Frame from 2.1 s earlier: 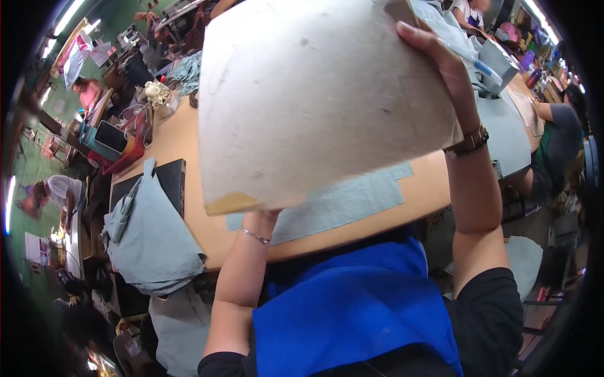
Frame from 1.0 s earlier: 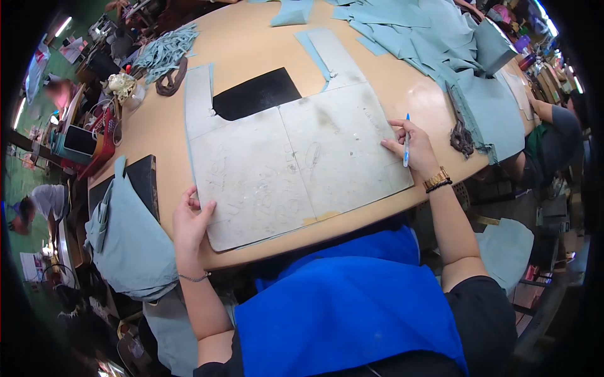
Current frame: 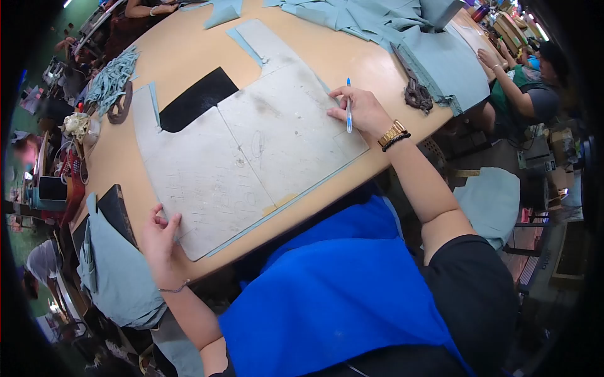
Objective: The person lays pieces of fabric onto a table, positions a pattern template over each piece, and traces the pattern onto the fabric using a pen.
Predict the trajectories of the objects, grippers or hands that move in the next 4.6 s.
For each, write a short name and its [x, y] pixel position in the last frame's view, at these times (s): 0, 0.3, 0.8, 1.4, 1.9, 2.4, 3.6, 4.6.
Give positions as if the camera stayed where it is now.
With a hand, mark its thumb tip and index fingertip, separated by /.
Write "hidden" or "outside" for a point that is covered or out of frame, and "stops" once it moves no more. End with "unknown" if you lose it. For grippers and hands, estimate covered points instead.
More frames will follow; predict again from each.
blue ballpoint pen: [349, 107] [361, 106] [364, 106] [363, 94] [307, 93] [235, 84] [235, 89] [171, 107]
left hand: [177, 217]/[161, 206] [173, 215]/[162, 204] [173, 216]/[162, 206] [172, 181]/[159, 169] [210, 133]/[202, 117] [210, 133]/[203, 117] [212, 140]/[205, 122] [194, 166]/[172, 145]
right hand: [333, 113]/[335, 97] [339, 109]/[341, 98] [339, 108]/[341, 97] [340, 82]/[336, 82] [284, 94]/[281, 87] [220, 97]/[223, 97] [219, 103]/[221, 102] [162, 124]/[165, 122]

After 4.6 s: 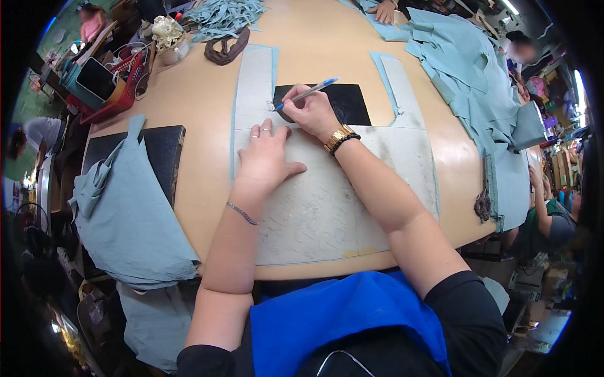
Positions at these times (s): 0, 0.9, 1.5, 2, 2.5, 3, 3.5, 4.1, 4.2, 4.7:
bag-shaped cardboard pattern template: [340, 179] [340, 179] [340, 179] [340, 179] [351, 189] [367, 180] [467, 120] stops
blue ballpoint pen: [306, 94] [328, 92] [425, 114] [425, 114] [447, 171] [479, 190] [488, 195] [431, 180] stops
light blue fabric bag panel: [340, 179] [340, 179] [340, 179] [340, 179] [340, 179] [340, 179] [347, 190] [132, 298] [149, 326] [209, 352]
left hand: [299, 170]/[284, 132] [301, 169]/[286, 129] [300, 169]/[286, 130] [299, 169]/[286, 130] [298, 190]/[287, 150] [267, 162]/[227, 146] [244, 154]/[236, 149] [116, 354]/[116, 351] [134, 363]/[133, 363] [164, 284]/[149, 271]
right hand: [286, 104]/[288, 103] [310, 100]/[311, 99] [408, 113]/[408, 115] [407, 113]/[407, 115] [439, 160]/[443, 153] [469, 175]/[474, 166] [488, 173]/[501, 167] [419, 168]/[421, 153] stops

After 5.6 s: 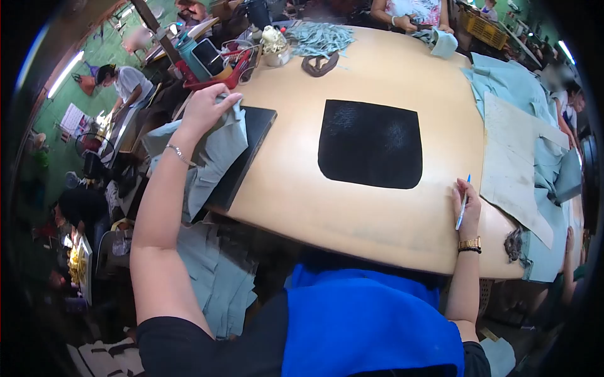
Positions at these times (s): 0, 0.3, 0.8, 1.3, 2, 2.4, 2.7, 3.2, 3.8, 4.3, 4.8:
bag-shaped cardboard pattern template: [512, 158] [512, 158] [512, 158] [512, 158] [512, 158] [512, 158] [512, 158] [515, 148] [450, 114] [407, 165] [397, 179]
blue ballpoint pen: [463, 203] [467, 195] [481, 174] [515, 137] [486, 142] [464, 224] [487, 238] [517, 214] [561, 161] [504, 201] [478, 203]
light blue fabric bag panel: [210, 151] [255, 104] [392, 161] [392, 174] [420, 89] [394, 160] [396, 180] stops
left hand: [236, 93]/[225, 99] [292, 43]/[275, 47] [350, 158]/[343, 148] [322, 94]/[319, 99] [340, 105]/[346, 94] [320, 193]/[332, 186] [320, 217]/[330, 206] [341, 246]/[340, 215] [353, 146]/[367, 138] [322, 159]/[315, 143] [318, 167]/[310, 153]
right hand: [457, 190]/[459, 181] [456, 175]/[457, 166] [461, 172]/[461, 148] [493, 127]/[493, 121] [481, 139]/[478, 125] [461, 220]/[459, 212] [479, 226]/[488, 221] [534, 195]/[529, 197] [545, 122]/[533, 105] [488, 182]/[489, 171] [462, 195]/[476, 183]

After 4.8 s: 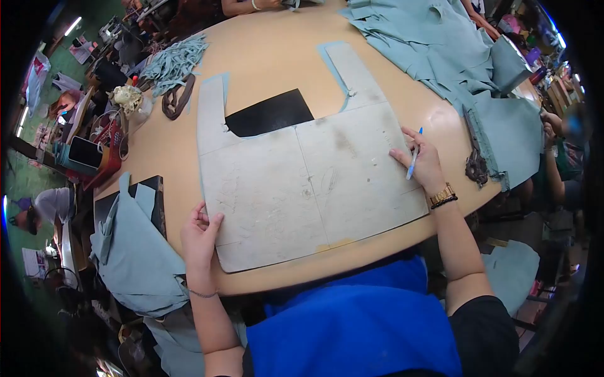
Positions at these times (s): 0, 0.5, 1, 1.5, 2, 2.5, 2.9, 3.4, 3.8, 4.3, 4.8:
blue ballpoint pen: [415, 154] [410, 150] [417, 147] [420, 151] [422, 147] [386, 124] [339, 110] [317, 116] [316, 117] [339, 98] [376, 88]
left hand: [220, 216]/[207, 202] [219, 212]/[206, 199] [217, 212]/[206, 197] [216, 213]/[204, 199] [218, 214]/[204, 200] [279, 155]/[269, 130] [285, 156]/[278, 130] [285, 157]/[279, 138] [284, 157]/[278, 139] [266, 173]/[235, 143] [267, 173]/[235, 143]
right hand: [392, 154]/[403, 131] [388, 152]/[400, 131] [401, 151]/[404, 138] [403, 152]/[404, 139] [402, 148]/[404, 135] [379, 107]/[361, 113] [314, 116]/[315, 115] [298, 125]/[301, 125] [297, 126]/[300, 125] [319, 99]/[319, 98] [355, 91]/[358, 94]

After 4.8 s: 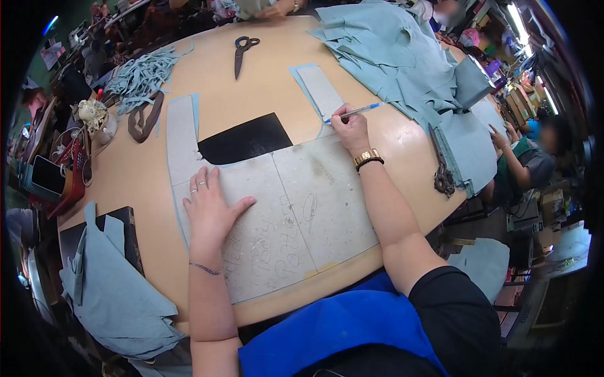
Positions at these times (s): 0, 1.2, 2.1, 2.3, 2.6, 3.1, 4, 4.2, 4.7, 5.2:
bag-shaped cardboard pattern template: [286, 203] [286, 203] [286, 203] [286, 203] [286, 203] [296, 206] [401, 111] [400, 103] stops
blue ballpoint pen: [353, 113] [258, 122] [220, 135] [220, 135] [219, 136] [391, 178] [470, 171] [435, 168] [370, 189] [369, 189]
light blue fabric bag panel: [286, 203] [286, 203] [286, 203] [286, 203] [286, 203] [286, 203] [290, 216] [277, 229] outside outside
left hand: [249, 203]/[213, 171] [252, 202]/[210, 173] [251, 203]/[205, 167] [251, 203]/[204, 167] [250, 203]/[205, 168] [263, 215]/[221, 179] [210, 219]/[185, 213] [179, 223]/[170, 218] outside [146, 371]/[133, 369]
right hand: [333, 116]/[335, 118] [240, 134]/[241, 134] [204, 153]/[209, 150] [204, 154]/[208, 151] [203, 154]/[206, 151] [376, 167]/[375, 162] [462, 155]/[477, 148] [429, 151]/[444, 136] [353, 186]/[352, 166] [355, 186]/[353, 167]

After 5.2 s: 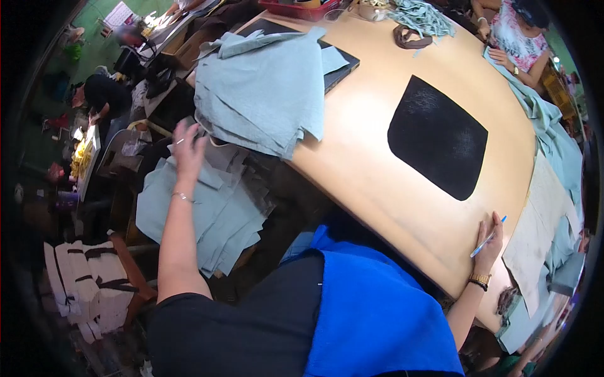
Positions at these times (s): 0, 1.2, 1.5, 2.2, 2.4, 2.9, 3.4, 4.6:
blue ballpoint pen: [488, 237] [513, 224] [511, 223] [524, 261] [535, 293] [568, 253] hidden [517, 282]
light blue fabric bag panel: [262, 90] [468, 69] [478, 134] [488, 206] [487, 219] [487, 208] [558, 64] [450, 192]
left hand: [200, 144]/[192, 130] [535, 87]/[531, 71] [490, 176]/[494, 166] [460, 241]/[475, 229] [429, 190]/[451, 188] [414, 92]/[404, 89] unknown
right hand: [485, 224]/[495, 213] [507, 199]/[523, 190] [509, 208]/[516, 197] [524, 239]/[533, 225] [531, 271]/[536, 259] [557, 228]/[554, 223] unknown

